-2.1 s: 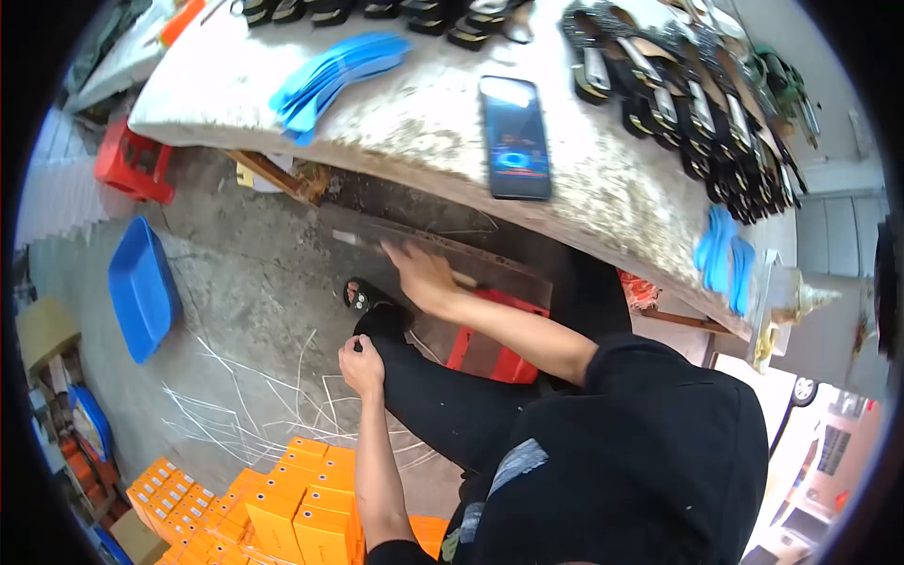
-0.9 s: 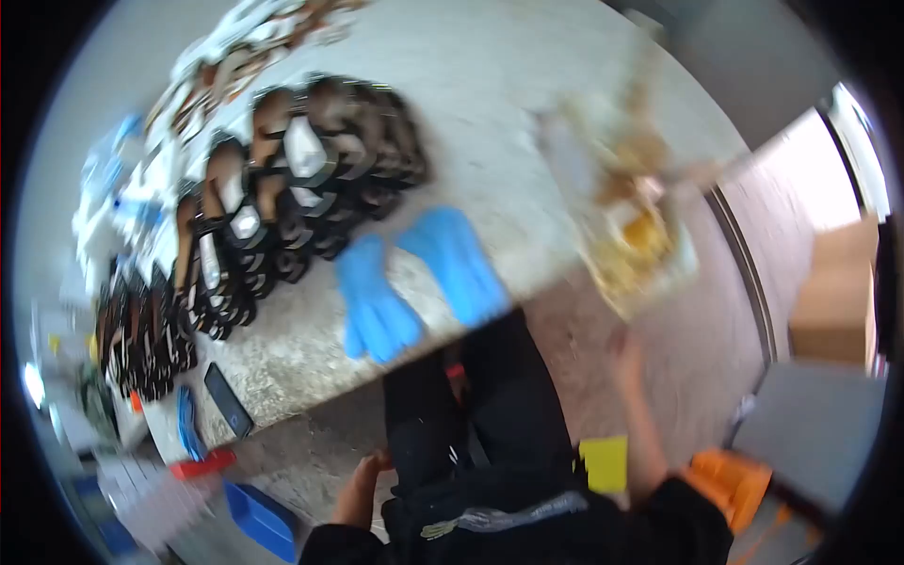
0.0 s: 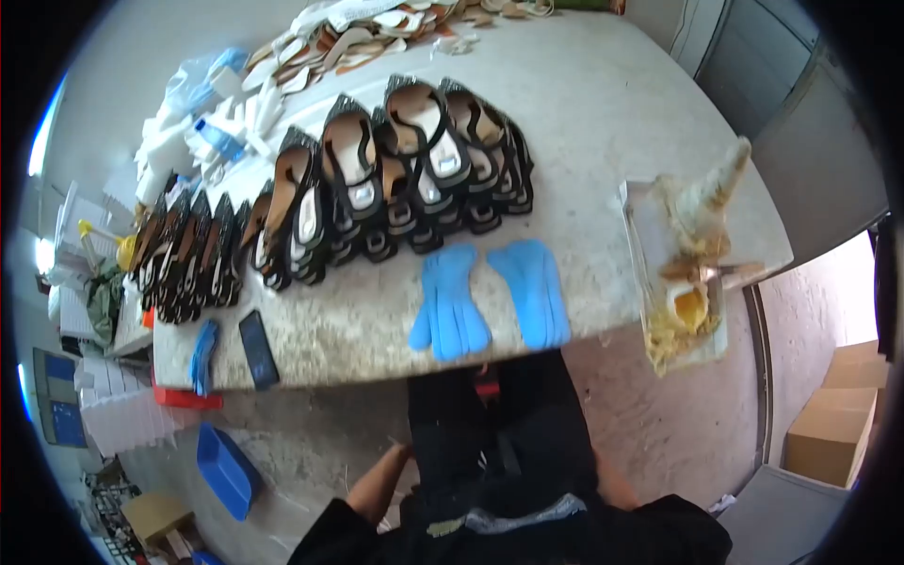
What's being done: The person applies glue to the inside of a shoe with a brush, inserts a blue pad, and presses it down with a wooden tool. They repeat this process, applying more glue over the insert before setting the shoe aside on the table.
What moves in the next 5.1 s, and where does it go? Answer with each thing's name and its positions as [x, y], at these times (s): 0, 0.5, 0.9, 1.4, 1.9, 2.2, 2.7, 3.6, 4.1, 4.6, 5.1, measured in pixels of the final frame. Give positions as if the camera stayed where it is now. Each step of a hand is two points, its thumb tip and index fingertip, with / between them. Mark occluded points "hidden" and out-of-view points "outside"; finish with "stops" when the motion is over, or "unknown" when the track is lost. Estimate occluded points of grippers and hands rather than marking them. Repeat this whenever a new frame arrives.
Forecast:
wooden-handled glue brush: [723, 270] [723, 270] [723, 270] [723, 270] [815, 310] [772, 381] [749, 383] [739, 354] [730, 320] [761, 326] [729, 360]
black rhinestone slingback shoe: [427, 127] [427, 127] [427, 127] [427, 127] [427, 127] [422, 126] [397, 211] [494, 392] [490, 392] [488, 390] [504, 390]
tray with glue dispenser: [679, 268] [679, 268] [679, 268] [679, 268] [669, 274] [666, 281] stops
red plastic stool: [487, 386] [492, 383] [497, 381] [549, 465] hidden hidden hidden hidden hidden hidden hidden
left hand: [440, 454]/[450, 455] [428, 459]/[440, 460] [449, 413]/[460, 408] [614, 403]/[626, 313] [678, 263]/[651, 157] [455, 179]/[412, 175] [480, 308]/[397, 263] [458, 427]/[508, 395] [449, 420]/[513, 400] [448, 413]/[513, 397] [456, 416]/[496, 379]
right hand: [547, 412]/[549, 387] [562, 352]/[569, 347] [589, 387]/[593, 391] [753, 299]/[739, 314] [834, 305]/[824, 298] [811, 395]/[790, 387] [792, 382]/[756, 352] [755, 335]/[738, 322] [721, 291]/[712, 300] [757, 296]/[747, 299] [791, 362]/[760, 353]

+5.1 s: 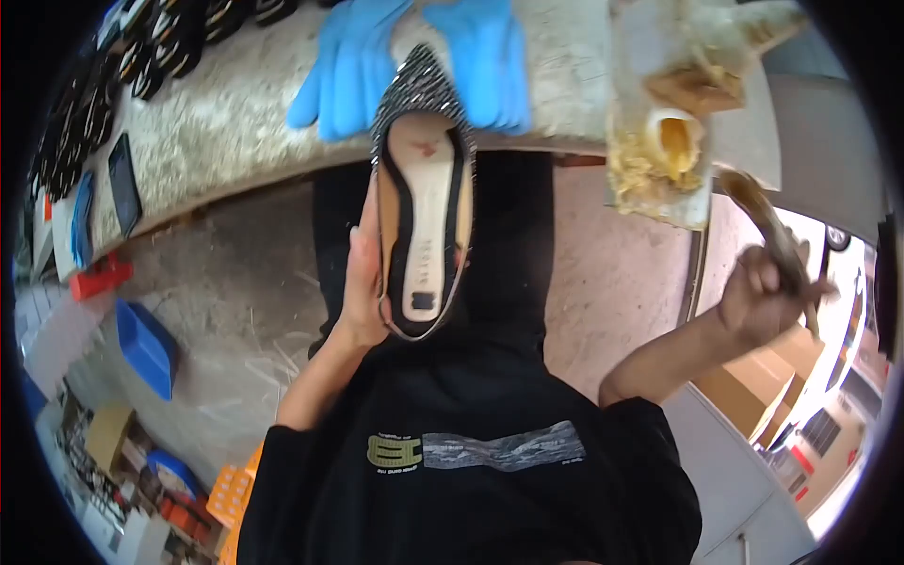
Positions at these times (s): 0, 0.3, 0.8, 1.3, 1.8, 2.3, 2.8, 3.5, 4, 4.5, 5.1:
wooden-handled glue brush: [778, 243] [516, 188] [501, 170] [516, 184] [509, 238] [457, 332] [457, 311] [477, 295] [493, 273] [585, 133] [432, 212]
black rhinestone slingback shoe: [422, 195] [419, 202] [413, 209] [406, 216] [409, 233] [424, 245] [428, 232] [405, 202] [413, 216] [409, 230] [391, 236]
left hand: [339, 226]/[411, 174] [325, 237]/[396, 183] [302, 243]/[405, 190] [294, 231]/[393, 172] [293, 218]/[383, 152] [304, 189]/[396, 155] [300, 193]/[381, 144] [333, 240]/[385, 153] [337, 253]/[386, 155] [289, 213]/[389, 149] [290, 196]/[396, 158]
right hand: [826, 292]/[802, 257] [537, 154]/[530, 181] [488, 136]/[500, 154] [479, 145]/[490, 164] [501, 190]/[507, 211] [479, 295]/[486, 308] [448, 261]/[450, 256] [442, 291]/[462, 252] [463, 213]/[471, 223] [603, 154]/[591, 143] [396, 176]/[434, 191]

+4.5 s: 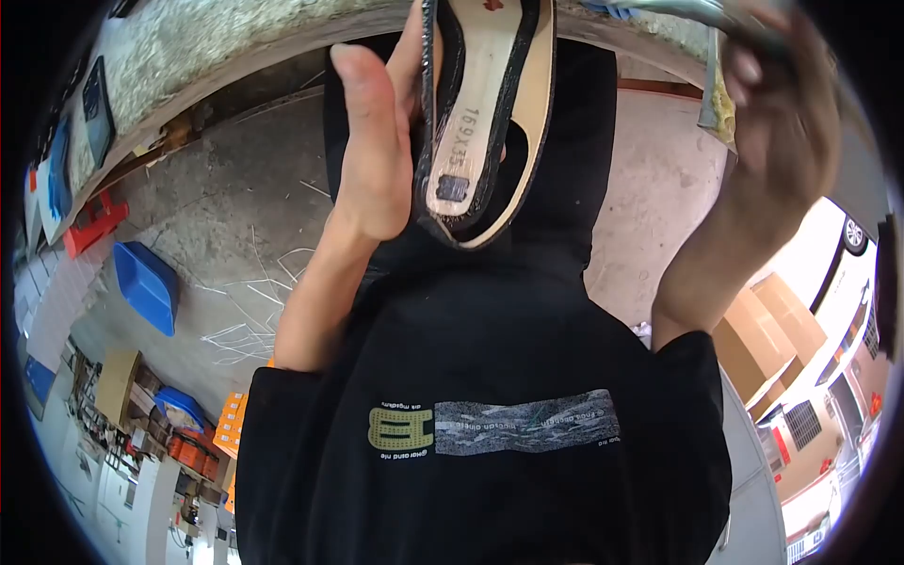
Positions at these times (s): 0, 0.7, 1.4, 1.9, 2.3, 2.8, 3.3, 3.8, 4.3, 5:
wooden-handled glue brush: [756, 35] [550, 63] hidden [782, 72] [588, 29] [599, 29] [587, 23] [504, 68] [847, 200] [774, 189]
black rhinestone slingback shoe: [483, 99] [455, 104] [464, 72] [499, 36] [493, 71] [496, 74] [498, 77] [495, 49] [519, 31] [511, 46]
blue foam insole pad: hidden hidden outside outside [495, 99] [503, 80] [503, 74] [499, 88] [506, 71] [500, 72]
left hand: [298, 61]/[451, 2] [302, 35]/[462, 11] [334, 114]/[488, 85] [401, 43]/[500, 63] [409, 65]/[494, 77] [453, 109]/[496, 96] [502, 169]/[500, 123] [492, 178]/[500, 122] [440, 58]/[542, 88] [340, 83]/[455, 5]
right hand: [749, 67]/[727, 51] [486, 10]/[545, 40] outside unknown

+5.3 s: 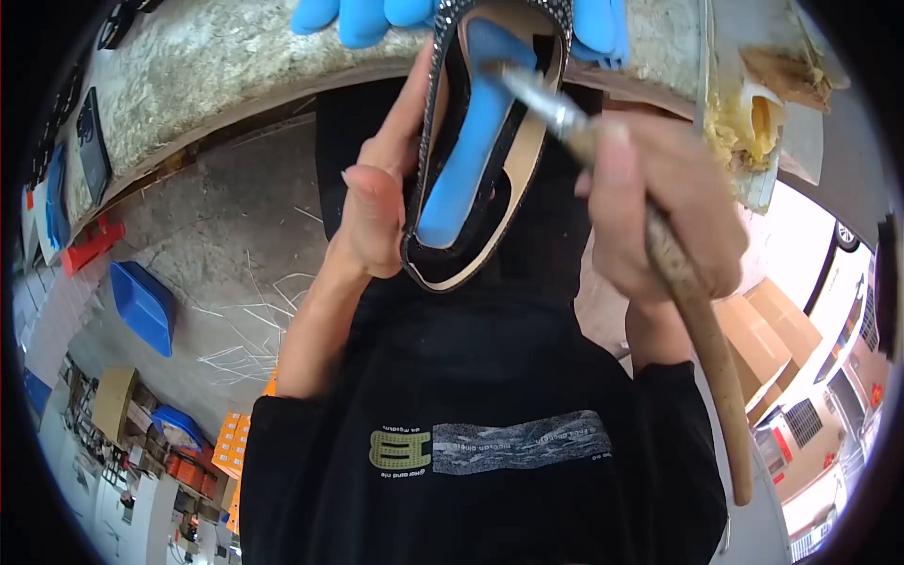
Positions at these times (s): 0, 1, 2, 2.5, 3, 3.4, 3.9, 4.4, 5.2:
wooden-handled glue brush: [650, 229] [630, 192] [770, 325] [840, 314] [849, 288] [821, 323] [659, 136] [661, 145] [555, 328]
black rhinestone slingback shoe: [483, 130] [483, 154] hidden hidden hidden hidden hidden hidden hidden
black rhinestone slingback shoe: hidden hidden hidden hidden [436, 87] [487, 119] [481, 161] [460, 161] [480, 176]
left hand: [352, 181]/[442, 39] [330, 146]/[460, 51] unknown
right hand: [587, 144]/[584, 159] [586, 88]/[598, 167] [781, 326]/[773, 297] [857, 270]/[841, 262] [873, 263]/[855, 250] [847, 340]/[841, 316] [626, 60]/[612, 86] [639, 70]/[640, 135] [507, 236]/[499, 246]

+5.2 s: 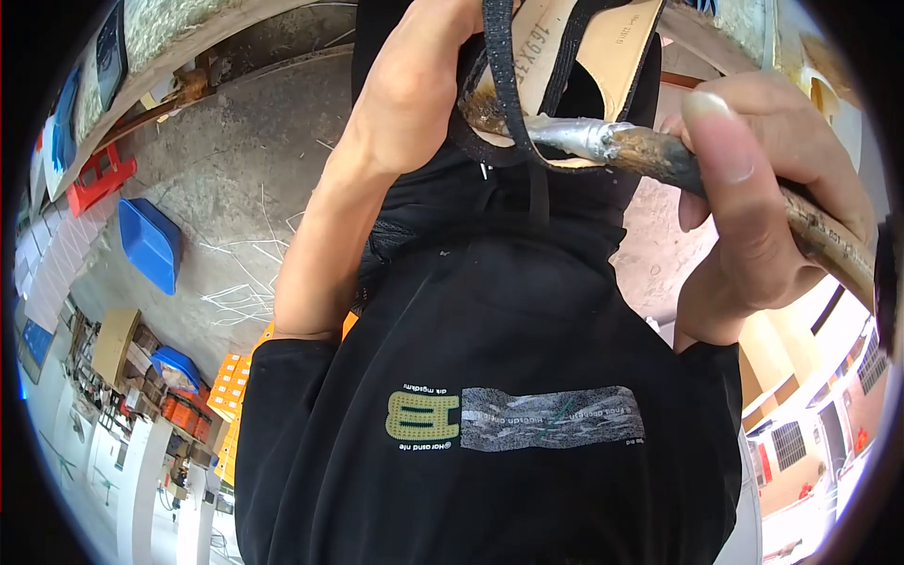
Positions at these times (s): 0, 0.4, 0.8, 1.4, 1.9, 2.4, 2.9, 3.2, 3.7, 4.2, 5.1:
wooden-handled glue brush: [706, 177] [731, 159] [809, 118] [733, 115] [800, 56] outside hidden hidden outside outside outside
black rhinestone slingback shoe: [558, 71] [559, 59] [579, 19] [592, 13] [542, 28] [498, 11] outside [134, 71] outside [502, 15] [500, 13]
left hand: [481, 11]/outside [510, 52]/outside [509, 31]/outside [538, 43]/outside [470, 29]/outside [398, 13]/outside [286, 47]/outside [134, 180]/[205, 103] [337, 48]/outside [464, 42]/[505, 35] [484, 104]/[495, 59]
right hand: [660, 48]/[644, 64] [660, 34]/[662, 14] [791, 295]/[770, 124] [689, 21]/[695, 24] unknown

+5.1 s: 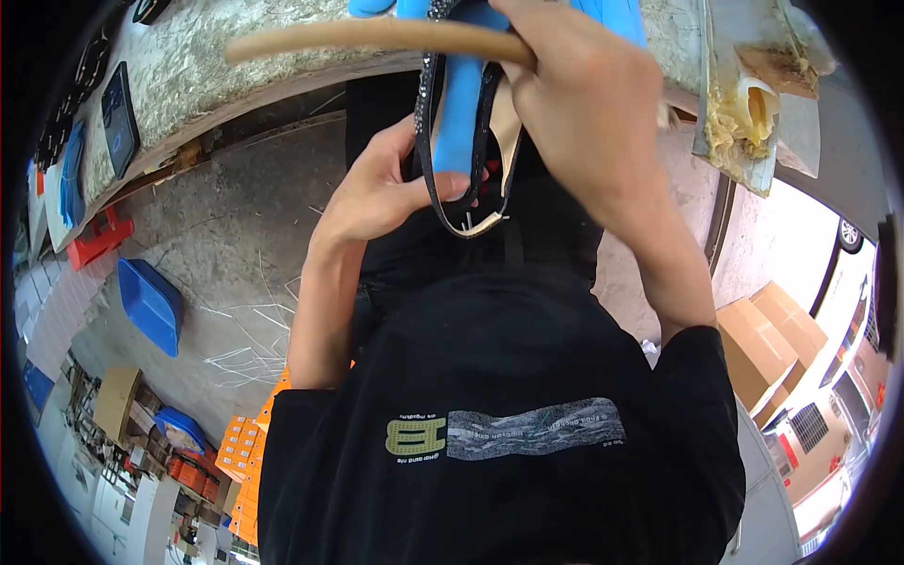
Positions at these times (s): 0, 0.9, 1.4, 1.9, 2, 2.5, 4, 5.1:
wooden-handled glue brush: [487, 44] [486, 109] [841, 252] [830, 206] [746, 147] [626, 100] [782, 303] [801, 306]
black rhinestone slingback shoe: [468, 113] [466, 63] [483, 59] [488, 80] [493, 93] [485, 126] hidden hidden
blue foam insole pad: [459, 106] [445, 121] [459, 93] [464, 106] [472, 108] [472, 121] hidden hidden
left hand: [462, 191]/[467, 149] [445, 194]/[452, 130] [430, 121]/[498, 117] [342, 83]/[439, 47] [346, 78]/[441, 40] [351, 65]/[443, 47] unknown
right hand: [522, 63]/[510, 27] [524, 113]/[511, 66] [837, 199]/[823, 182] [854, 239]/[835, 195] [769, 126]/[735, 108] [622, 57]/[588, 66] [792, 280]/[780, 273] [807, 295]/[806, 275]

